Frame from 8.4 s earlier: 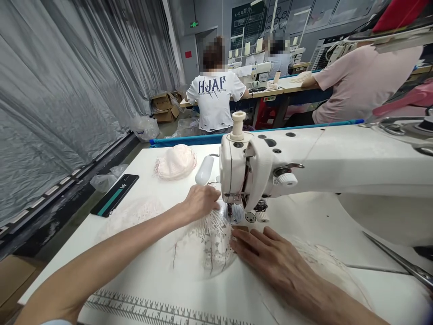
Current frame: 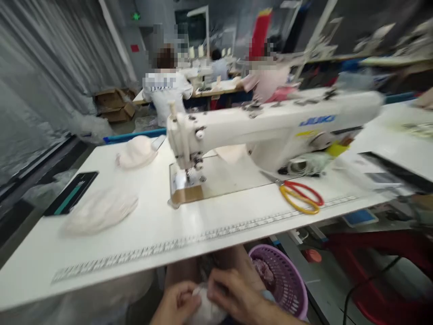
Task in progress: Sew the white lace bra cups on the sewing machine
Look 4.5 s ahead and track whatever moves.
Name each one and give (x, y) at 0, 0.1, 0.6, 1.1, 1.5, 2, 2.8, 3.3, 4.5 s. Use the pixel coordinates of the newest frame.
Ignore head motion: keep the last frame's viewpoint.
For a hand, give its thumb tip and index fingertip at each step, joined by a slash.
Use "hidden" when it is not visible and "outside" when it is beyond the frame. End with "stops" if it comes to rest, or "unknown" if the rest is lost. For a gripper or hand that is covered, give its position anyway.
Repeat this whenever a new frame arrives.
white lace bra cup: (207, 305) (205, 302) (201, 309) (201, 310) (200, 314) (200, 319) (201, 314) (206, 318) (212, 324)
sheer cream lining piece: (211, 305) (208, 301) (204, 307) (203, 308) (203, 312) (204, 316) (204, 310) (208, 315) (215, 320)
left hand: (208, 301)/(206, 303) (208, 304)/(206, 301) (206, 316)/(205, 304) (201, 305)/(204, 307) (196, 307)/(197, 311) (195, 314)/(197, 322) (201, 317)/(199, 320) (206, 322)/(205, 324) outside
right hand: (212, 290)/(213, 296) (210, 290)/(214, 298) (207, 298)/(212, 306) (207, 298)/(211, 305) (211, 298)/(214, 306) outside/(212, 321) (213, 318)/(216, 318) (217, 312)/(220, 319) outside

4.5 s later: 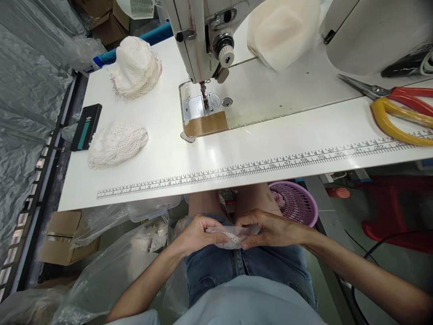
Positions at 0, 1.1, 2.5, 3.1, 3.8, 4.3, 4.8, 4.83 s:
white lace bra cup: (231, 238) (231, 235) (229, 238) (235, 238) (241, 244) (240, 240) (233, 240) (233, 240)
sheer cream lining piece: (233, 234) (233, 231) (231, 236) (236, 236) (242, 243) (241, 239) (234, 237) (234, 237)
left hand: (231, 240)/(228, 238) (233, 242)/(229, 235) (236, 246)/(233, 240) (235, 236)/(236, 239) (223, 232)/(229, 225) (217, 229)/(234, 220) (228, 243)/(227, 242) (228, 244)/(226, 243)
right hand: (241, 245)/(241, 244) (239, 236)/(247, 241) (232, 240)/(242, 242) (235, 239)/(241, 241) (238, 234)/(231, 246) (239, 231)/(235, 243) (241, 220)/(233, 227) (241, 219)/(231, 222)

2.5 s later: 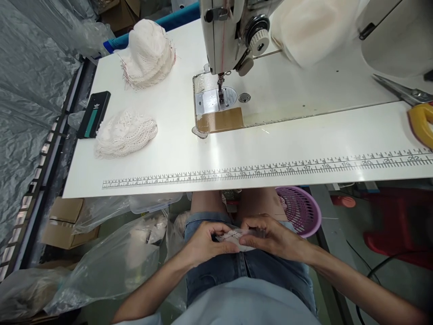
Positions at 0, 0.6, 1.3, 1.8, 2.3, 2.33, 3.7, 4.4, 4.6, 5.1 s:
white lace bra cup: (235, 239) (241, 240) (248, 248) (247, 243) (240, 242) (239, 242) (234, 236) (230, 238) stops
sheer cream lining piece: (237, 238) (242, 238) (249, 246) (248, 242) (241, 239) (240, 239) (235, 230) (231, 232) stops
left hand: (242, 248)/(238, 242) (242, 238)/(242, 241) (228, 233)/(235, 226) (222, 229)/(240, 222) (234, 245)/(232, 244) (234, 246)/(231, 244) (219, 244)/(228, 232) (224, 245)/(225, 241) (223, 246)/(223, 243) (225, 253)/(224, 243)
right hand: (239, 243)/(249, 245) (242, 241)/(247, 243) (247, 237)/(238, 249) (247, 234)/(242, 246) (250, 223)/(240, 228) (250, 222)/(238, 224) (242, 229)/(245, 231) (233, 244)/(235, 240) (231, 242)/(237, 241) (226, 242)/(233, 243)

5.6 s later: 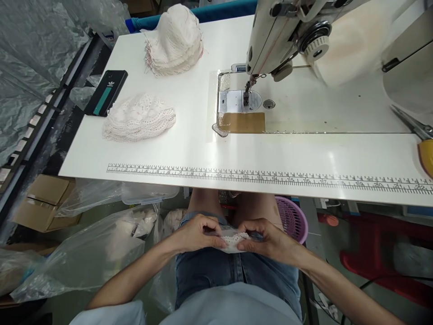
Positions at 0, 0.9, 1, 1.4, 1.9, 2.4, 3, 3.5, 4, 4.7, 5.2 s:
white lace bra cup: (233, 241) (231, 240) (231, 240) (232, 240) (233, 240) (234, 239) (247, 246) (249, 248) (249, 250) (273, 249) (246, 235)
sheer cream lining piece: (233, 237) (233, 236) (233, 236) (232, 236) (233, 238) (235, 237) (248, 245) (250, 247) (250, 249) (277, 249) (248, 233)
scissors with red and yellow handles: (421, 135) (421, 135) (421, 135) (421, 135) (421, 135) (421, 135) (421, 135) (421, 135) (421, 135) (421, 135) (366, 204)
left hand: (231, 246)/(222, 245) (235, 246)/(227, 244) (234, 246)/(227, 244) (233, 243)/(227, 244) (234, 247)/(231, 246) (237, 249)/(236, 240) (253, 246)/(243, 242) (260, 246)/(248, 239) (263, 247)/(252, 242) (277, 244)/(256, 233) (264, 229)/(246, 222)
right hand: (237, 246)/(239, 246) (237, 249)/(240, 247) (237, 250)/(239, 247) (239, 243)/(241, 248) (238, 243)/(237, 249) (238, 241)/(240, 249) (253, 245)/(255, 247) (256, 245)/(259, 249) (259, 246)/(263, 250) (360, 246)/(346, 251) unknown

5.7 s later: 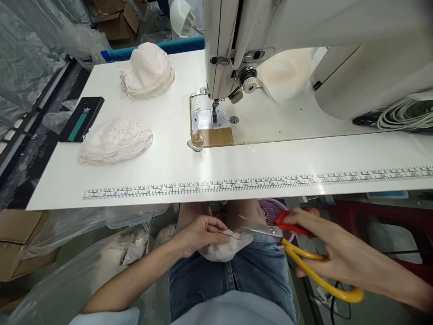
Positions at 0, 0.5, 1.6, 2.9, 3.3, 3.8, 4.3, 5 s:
scissors with red and yellow handles: (294, 244) (278, 252) (271, 250) (267, 250) (266, 248) (264, 247) (262, 245) (261, 245)
left hand: (234, 241)/(228, 235) (225, 245)/(225, 240) (220, 246)/(223, 238) (224, 244)/(223, 241) stops
right hand: (290, 268)/(275, 223) (280, 278)/(259, 237) (273, 263)/(257, 242) (271, 273)/(253, 238) (268, 258)/(255, 241) (264, 254)/(260, 249) (259, 254)/(254, 244) (259, 255)/(255, 246)

